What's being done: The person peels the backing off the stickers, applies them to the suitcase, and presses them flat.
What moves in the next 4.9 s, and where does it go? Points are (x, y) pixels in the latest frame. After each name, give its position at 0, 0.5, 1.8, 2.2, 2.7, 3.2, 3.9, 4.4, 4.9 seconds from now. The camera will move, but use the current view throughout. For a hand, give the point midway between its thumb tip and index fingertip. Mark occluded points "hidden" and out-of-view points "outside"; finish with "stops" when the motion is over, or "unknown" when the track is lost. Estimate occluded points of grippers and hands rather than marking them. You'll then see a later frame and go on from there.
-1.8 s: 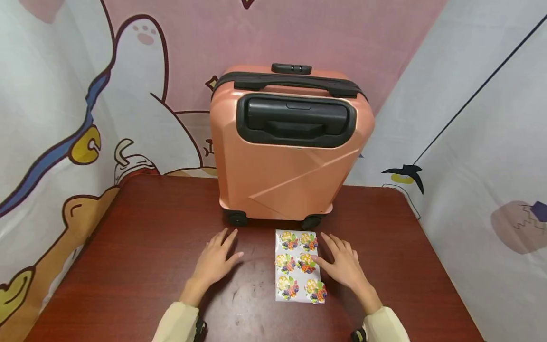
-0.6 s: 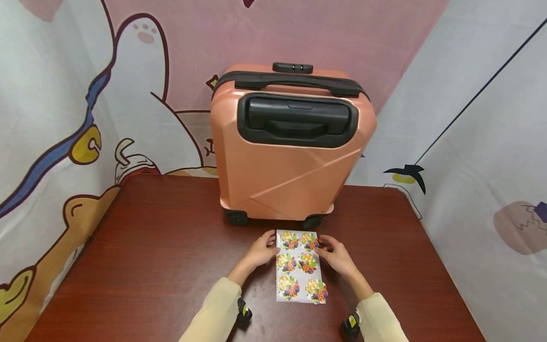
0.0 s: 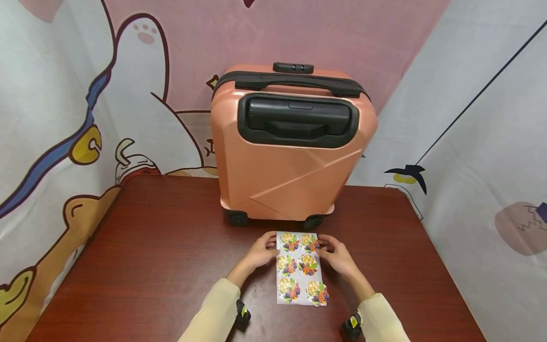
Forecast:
colorful fruit sticker: (290, 242) (290, 242) (292, 236) (291, 236) (291, 237) (294, 240) (292, 241) (292, 243) (303, 236)
left hand: (284, 243) (283, 242) (285, 232) (287, 232) (287, 234) (290, 236) (290, 234) (286, 233) (281, 232)
right hand: (324, 244) (325, 244) (329, 238) (329, 238) (330, 234) (309, 235) (307, 239) (308, 241) (312, 242)

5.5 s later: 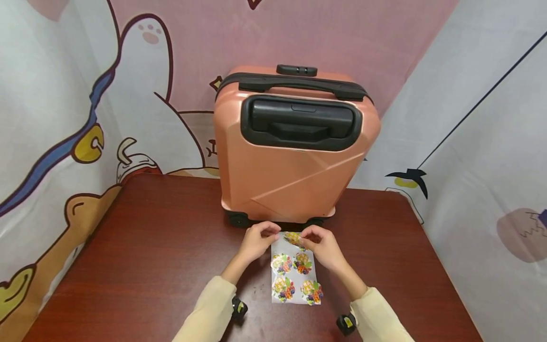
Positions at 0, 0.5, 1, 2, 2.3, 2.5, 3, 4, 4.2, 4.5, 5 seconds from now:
colorful fruit sticker: (293, 238) (286, 232) (281, 226) (263, 199) (260, 192) (257, 186) (252, 172) (247, 157) stops
left hand: (285, 234) (283, 231) (278, 226) (259, 198) (255, 191) (254, 185) (250, 172) (244, 158) stops
right hand: (306, 240) (302, 232) (297, 228) (278, 199) (275, 193) (272, 186) (267, 174) (259, 160) stops

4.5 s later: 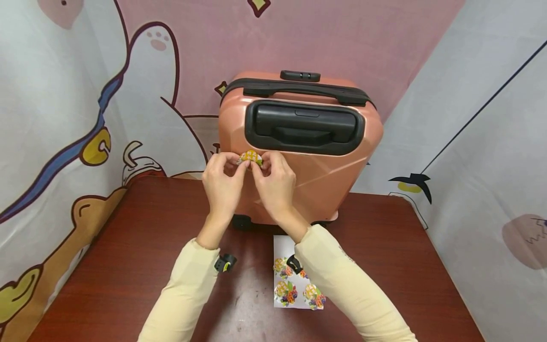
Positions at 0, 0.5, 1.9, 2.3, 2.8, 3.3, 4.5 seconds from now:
right hand: (263, 160) (263, 159) (275, 162) (279, 166) (261, 179) (256, 161) (256, 163)

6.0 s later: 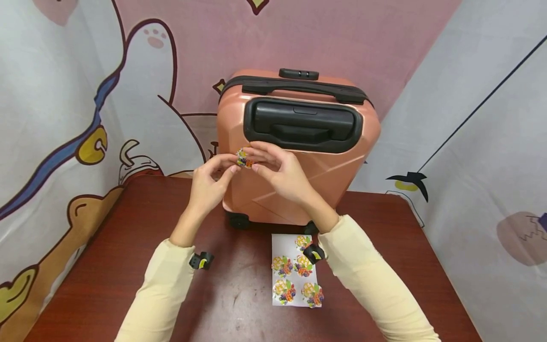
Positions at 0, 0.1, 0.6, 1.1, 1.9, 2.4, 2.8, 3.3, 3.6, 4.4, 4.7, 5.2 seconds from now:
left hand: (243, 163) (244, 163) (243, 164) (244, 164) (244, 164) (245, 164) (244, 165) (245, 166) (244, 168) (250, 184) (258, 199) (269, 224)
right hand: (255, 156) (256, 156) (260, 166) (263, 170) (266, 170) (271, 157) (270, 167) (275, 164) (278, 170) (286, 191) (291, 208) (304, 229)

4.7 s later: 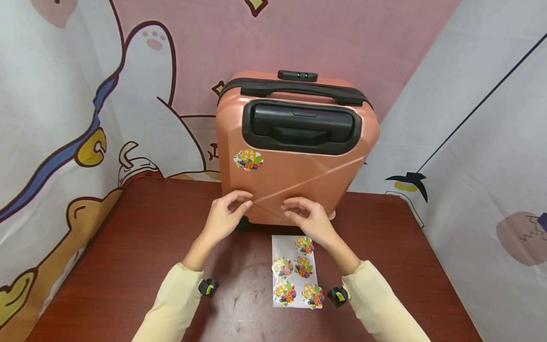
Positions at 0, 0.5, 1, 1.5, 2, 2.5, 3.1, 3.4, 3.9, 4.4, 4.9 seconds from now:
left hand: (258, 200) (269, 225) (273, 240) (277, 246) (279, 245) (279, 247) (278, 248) (277, 246) (278, 246) (279, 243) (280, 240)
right hand: (290, 210) (304, 230) (315, 242) (320, 246) stops

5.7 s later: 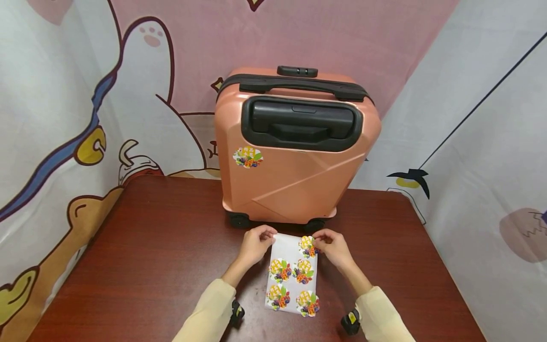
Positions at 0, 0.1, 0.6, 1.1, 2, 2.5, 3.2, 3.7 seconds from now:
colorful fruit sticker: (308, 246) (308, 246) (305, 245) (304, 246) (305, 247) (308, 245) (303, 244) (291, 242)
right hand: (319, 241) (320, 241) (318, 240) (318, 242) (320, 245) (324, 246) (318, 244) (306, 241)

